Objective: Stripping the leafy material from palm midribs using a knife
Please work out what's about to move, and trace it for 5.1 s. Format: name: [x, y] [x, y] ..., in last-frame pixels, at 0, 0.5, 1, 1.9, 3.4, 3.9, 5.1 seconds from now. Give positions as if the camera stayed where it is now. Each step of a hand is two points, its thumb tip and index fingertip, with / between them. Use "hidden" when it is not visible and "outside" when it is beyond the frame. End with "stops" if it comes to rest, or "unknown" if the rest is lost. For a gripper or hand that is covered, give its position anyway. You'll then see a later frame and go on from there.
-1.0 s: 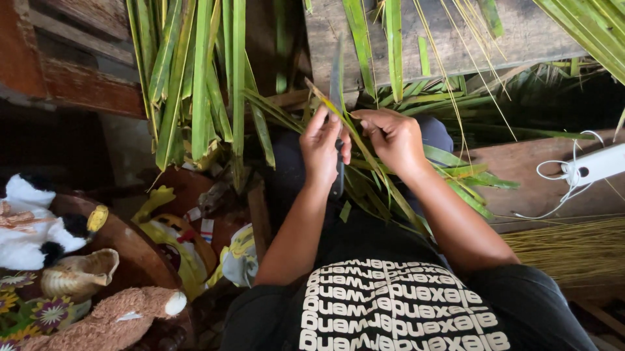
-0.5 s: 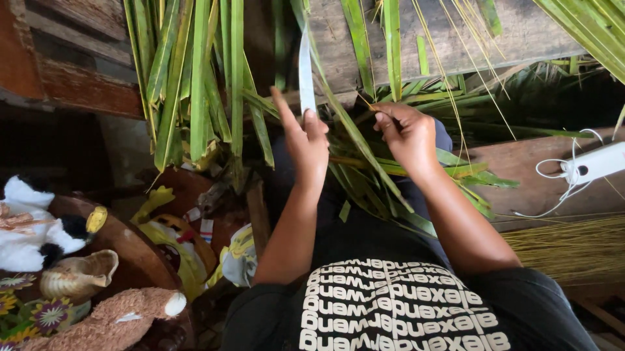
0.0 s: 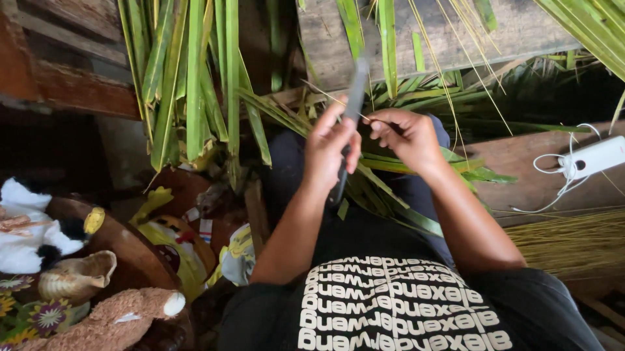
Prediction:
knife with black handle: [351, 127] [379, 131] [370, 134] [368, 134] [322, 112] [371, 135] [317, 112]
palm leaflet with thin yellow midrib: [359, 115] [373, 105] [373, 115] [371, 113] [350, 115] [355, 111] [338, 116]
left hand: [349, 120]/[344, 94] [375, 139]/[368, 104] [368, 135]/[362, 102] [369, 134]/[360, 101] [320, 115]/[309, 90] [369, 139]/[365, 108] [314, 114]/[303, 85]
right hand: [378, 125]/[370, 122] [388, 121]/[387, 121] [382, 125]/[381, 125] [384, 124]/[384, 121] [382, 135]/[379, 132] [378, 130]/[373, 129] [371, 150]/[366, 138]

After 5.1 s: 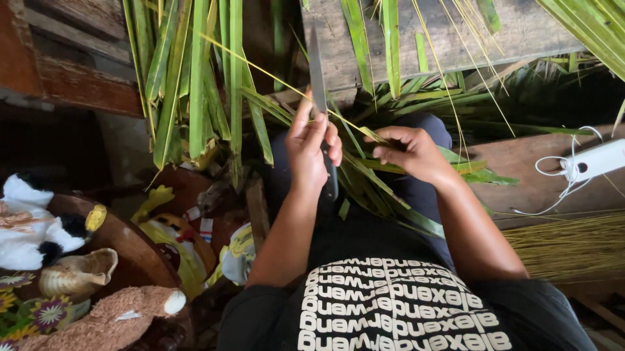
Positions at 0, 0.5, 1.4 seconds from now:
knife with black handle: [321, 115] [373, 139] [360, 141]
palm leaflet with thin yellow midrib: [342, 119] [356, 110] [348, 111]
left hand: [319, 117]/[308, 88] [370, 143]/[365, 109] [359, 132]/[357, 105]
right hand: [375, 153]/[370, 142] [382, 134]/[379, 134] [381, 135]/[375, 129]

